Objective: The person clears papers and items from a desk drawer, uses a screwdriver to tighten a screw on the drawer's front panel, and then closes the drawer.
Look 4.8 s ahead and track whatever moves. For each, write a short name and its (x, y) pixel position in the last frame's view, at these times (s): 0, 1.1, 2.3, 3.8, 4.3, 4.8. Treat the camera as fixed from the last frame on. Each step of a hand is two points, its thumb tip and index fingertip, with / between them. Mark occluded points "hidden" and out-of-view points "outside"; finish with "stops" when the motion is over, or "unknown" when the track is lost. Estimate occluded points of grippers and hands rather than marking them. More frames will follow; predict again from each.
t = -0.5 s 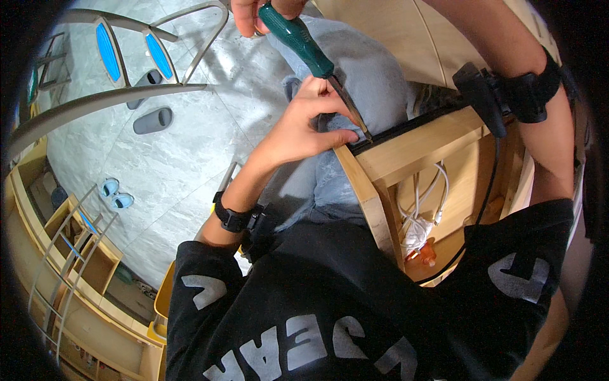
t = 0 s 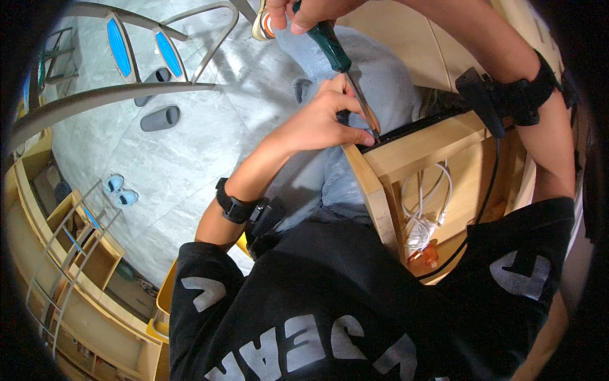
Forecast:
green-handled screwdriver: (342, 69) (329, 59) outside hidden (445, 256) (417, 205)
wide light wooden desk drawer: (423, 195) (423, 195) (422, 216) (470, 159) (465, 161) (461, 182)
left hand: (370, 143)/(377, 122) (365, 135)/(367, 127) (374, 186)/(376, 185) (446, 119)/(449, 117) (433, 111)/(438, 115) (428, 124)/(436, 132)
right hand: (301, 32)/(298, 32) (281, 22)/(269, 18) unknown

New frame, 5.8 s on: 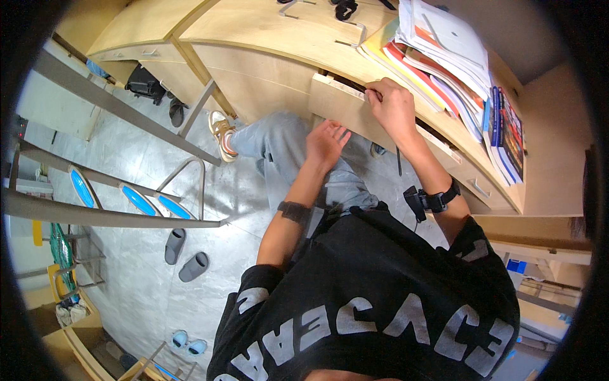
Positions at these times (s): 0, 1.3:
green-handled screwdriver: (396, 141) (468, 218)
wide light wooden desk drawer: (373, 116) (392, 120)
left hand: (327, 122)/(335, 126) (352, 130)/(365, 127)
right hand: (370, 90)/(371, 86) (474, 182)/(475, 179)

